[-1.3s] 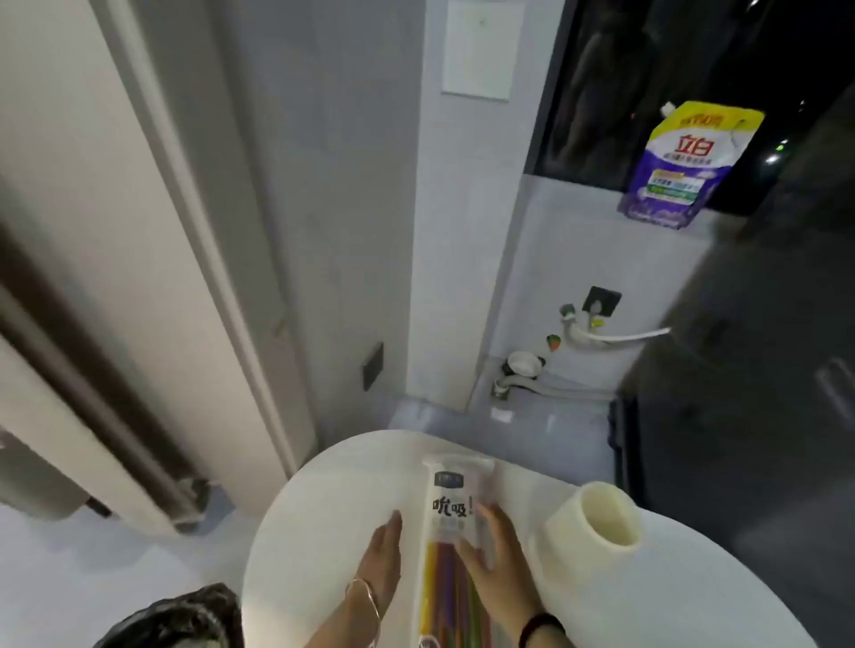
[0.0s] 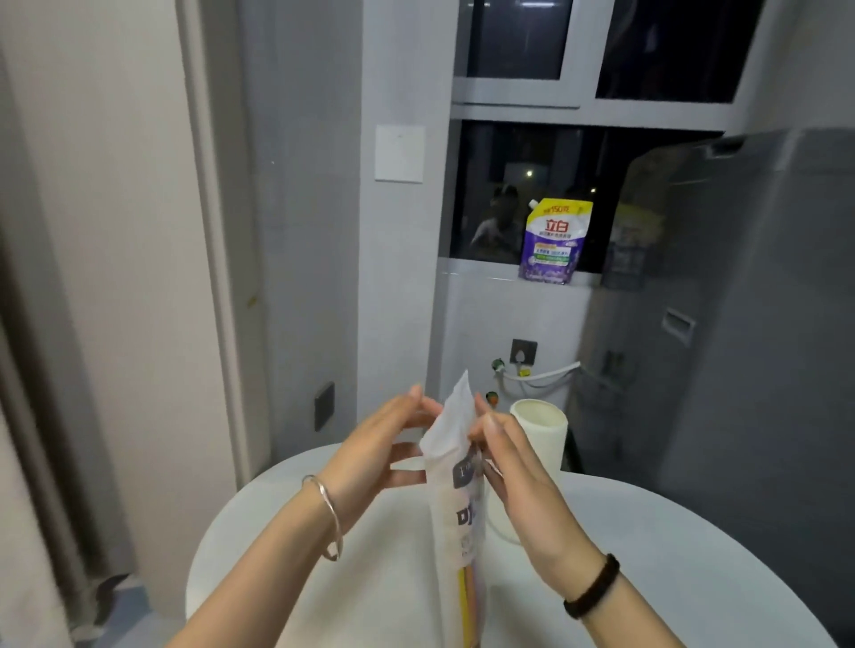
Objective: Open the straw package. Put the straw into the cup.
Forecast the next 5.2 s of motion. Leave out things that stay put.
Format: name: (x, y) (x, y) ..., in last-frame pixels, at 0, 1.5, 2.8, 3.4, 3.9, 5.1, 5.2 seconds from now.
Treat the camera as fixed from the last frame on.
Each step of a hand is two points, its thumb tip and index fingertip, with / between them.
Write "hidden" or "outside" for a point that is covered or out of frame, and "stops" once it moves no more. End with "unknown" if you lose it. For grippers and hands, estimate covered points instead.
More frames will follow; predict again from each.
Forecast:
plastic straw package: (457, 528) (456, 616) (358, 471) (395, 447) (356, 531) (345, 550) (348, 551)
bunch of mostly orange and green straws: hidden hidden hidden hidden (501, 540) (552, 524) (556, 524)
left hand: (428, 387)/(450, 420) (461, 459)/(464, 499) (436, 444)/(444, 446) (503, 524)/(473, 486) (433, 506)/(438, 501) (427, 507)/(434, 514) (435, 508)/(444, 513)
right hand: (489, 424)/(455, 414) (458, 503)/(448, 528) (497, 444)/(487, 427) (518, 520)/(481, 501) (508, 512)/(504, 523) (568, 483)/(569, 488) (544, 488)/(543, 490)

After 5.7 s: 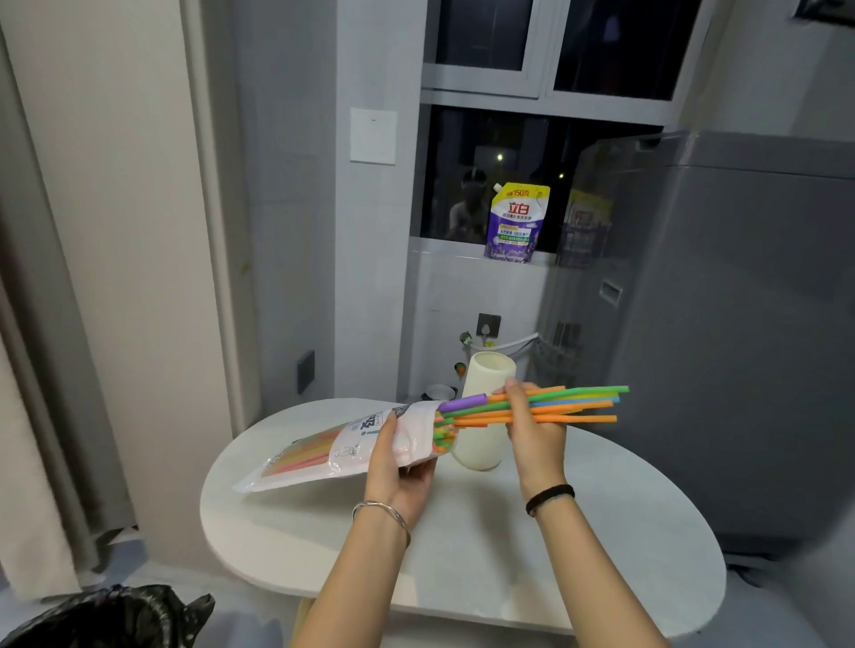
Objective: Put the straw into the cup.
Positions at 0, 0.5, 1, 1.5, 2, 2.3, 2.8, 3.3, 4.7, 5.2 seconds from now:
plastic straw package: (342, 449) (352, 416) (363, 397) (357, 383) (344, 382) (352, 372) (362, 378) (361, 379) (324, 429) (339, 411)
bunch of mostly orange and green straws: (529, 406) (559, 356) (589, 315) (608, 297) (538, 303) (530, 313) (508, 345) (510, 351) stops
purple and red straw pair: hidden hidden hidden (462, 353) (445, 358) (452, 353) (458, 360) (458, 363) (483, 404) (555, 347)
left hand: (404, 410)/(413, 415) (414, 379)/(420, 384) (418, 356)/(422, 365) (421, 355)/(418, 361) (403, 357)/(401, 360) (412, 350)/(412, 350) (416, 357)/(416, 357) (417, 358)/(415, 360) (391, 405)/(392, 403) (404, 386)/(400, 384)
right hand: (509, 380)/(504, 388) (534, 339)/(531, 343) (589, 293)/(581, 294) (600, 278)/(588, 285) (526, 292)/(527, 313) (511, 313)/(512, 330) (487, 349)/(485, 347) (484, 359)/(485, 353) (487, 386)/(479, 400) (548, 325)/(536, 355)

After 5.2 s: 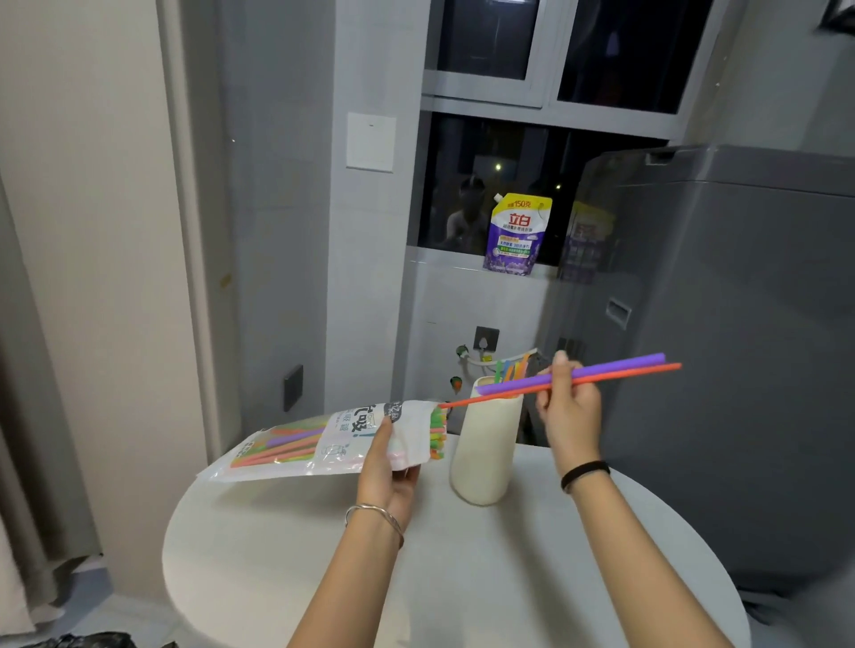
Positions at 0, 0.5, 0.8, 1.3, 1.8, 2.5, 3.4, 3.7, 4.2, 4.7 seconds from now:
plastic straw package: (323, 444) (338, 436) (334, 437) (339, 434) (341, 421) (327, 404) (312, 472) (313, 482) (327, 469) (341, 450)
purple and red straw pair: (566, 378) (566, 321) (533, 324) (485, 385) hidden hidden hidden hidden hidden hidden
bunch of mostly green straws: hidden hidden hidden hidden hidden hidden (474, 453) (494, 448) (556, 398) (592, 326)
left hand: (396, 416)/(392, 412) (404, 412)/(403, 410) (400, 412)/(398, 410) (402, 413)/(398, 407) (424, 425)/(410, 415) (424, 434)/(414, 422) (381, 437)/(393, 435) (377, 439)/(399, 439) (389, 425)/(401, 424) (400, 414)/(405, 412)
right hand: (558, 353)/(545, 387) (539, 310)/(537, 332) (506, 322)/(510, 338) (504, 345)/(513, 349) (471, 404)/(449, 416) (477, 437)/(452, 426) (450, 436)/(451, 445) (493, 419)/(484, 430) (546, 372)/(535, 400) (571, 308)/(562, 334)

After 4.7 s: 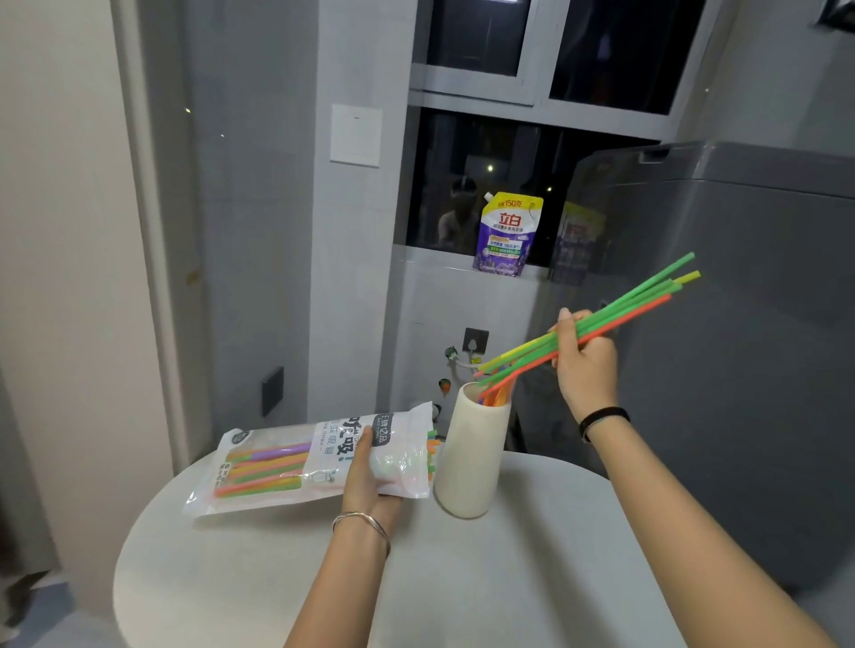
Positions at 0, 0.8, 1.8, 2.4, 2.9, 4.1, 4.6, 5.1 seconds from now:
plastic straw package: (314, 462) (313, 459) (327, 397) (270, 475) (284, 483) (307, 459) (310, 451) (294, 466)
bunch of mostly green straws: (584, 330) (502, 382) (496, 389) (496, 389) (496, 389) hidden hidden hidden
bunch of multicolored straws: hidden hidden hidden (443, 465) (470, 467) (584, 358) (583, 316) (515, 355)
single green straw: hidden hidden hidden hidden hidden hidden (513, 367) (411, 559)
left hand: (379, 423)/(385, 420) (381, 422)/(384, 421) (423, 439)/(407, 431) (346, 445)/(355, 442) (358, 450)/(370, 447) (377, 427)/(383, 426) (376, 423)/(382, 423) (359, 436)/(374, 439)
right hand: (562, 311)/(552, 338) (488, 355)/(502, 355) (473, 458)/(446, 452) (479, 442)/(473, 455) (476, 438)/(476, 447) (562, 342)/(540, 362) (565, 302)/(544, 328) (484, 344)/(492, 358)

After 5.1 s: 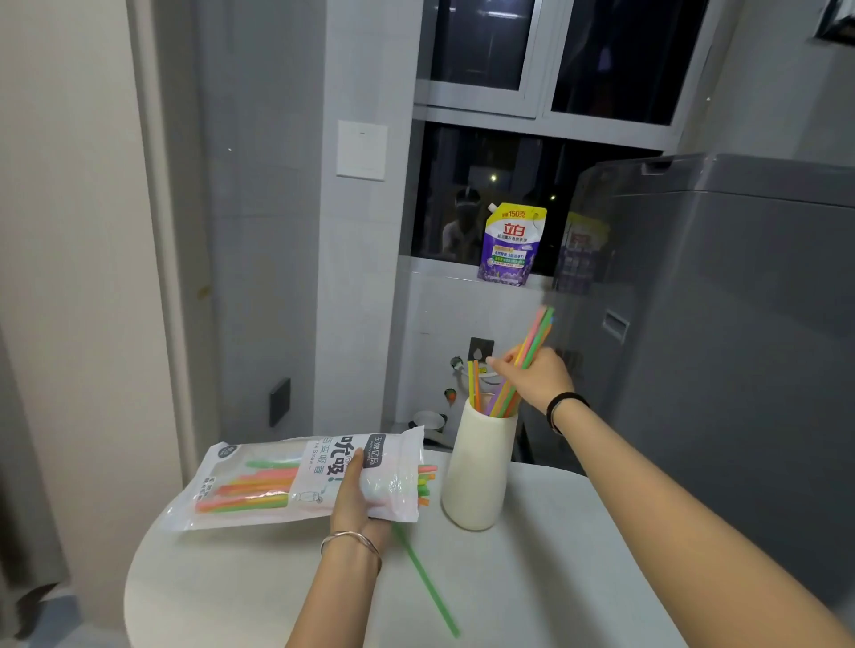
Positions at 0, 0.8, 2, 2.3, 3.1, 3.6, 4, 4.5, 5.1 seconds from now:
plastic straw package: (302, 478) (237, 530) (279, 513) (302, 506) (301, 428) (275, 493) (282, 498) (302, 497) (306, 487)
bunch of multicolored straws: (521, 366) (496, 398) stops
single green straw: (426, 579) (426, 579) (566, 331) (512, 365) hidden hidden hidden hidden hidden
bunch of pink, yellow and green straws: hidden hidden hidden hidden hidden (444, 490) (473, 490) (522, 494) (586, 408)
left hand: (367, 448)/(381, 451) (315, 495)/(331, 497) (357, 488)/(371, 492) (373, 487)/(385, 497) (394, 452)/(378, 451) (354, 465)/(353, 467) (357, 466)/(360, 466) (375, 470)/(380, 466) (376, 458)/(382, 457)
right hand: (490, 355)/(498, 369) (411, 535)/(417, 529) (531, 353)/(524, 359) (510, 368)/(516, 360) (450, 480)/(426, 488) (480, 461)/(481, 489) (483, 461)/(484, 490) (492, 468)/(484, 492) (564, 382)/(538, 408)

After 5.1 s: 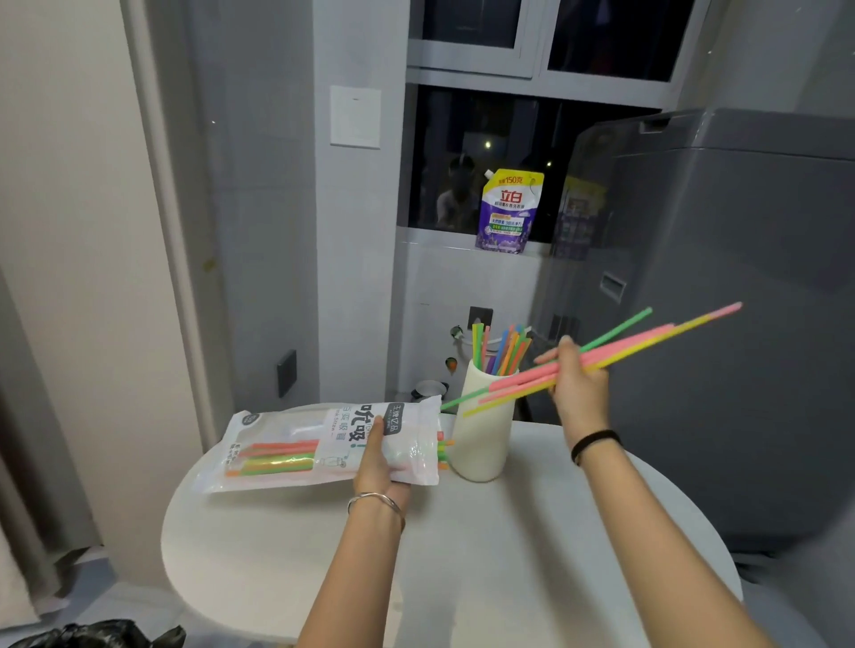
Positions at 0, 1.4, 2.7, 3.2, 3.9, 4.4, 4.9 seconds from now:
plastic straw package: (323, 445) (320, 445) (314, 379) (291, 449) (302, 459) (319, 457) (324, 464)
bunch of pink, yellow and green straws: (585, 361) (507, 347) (502, 355) stops
bunch of pink, green and orange straws: hidden hidden (442, 482) (435, 469) (472, 455) (487, 453) (502, 443)
left hand: (387, 417)/(392, 417) (383, 416)/(397, 423) (400, 409)/(383, 409) (363, 424)/(365, 428) (372, 436)/(373, 433) (384, 437)/(386, 435) (388, 440)/(391, 437)
right hand: (564, 338)/(539, 363) (492, 313)/(502, 285) (451, 449)/(428, 445) (442, 441)/(448, 462) (472, 427)/(467, 435) (472, 427)/(475, 431) (498, 411)/(479, 427)

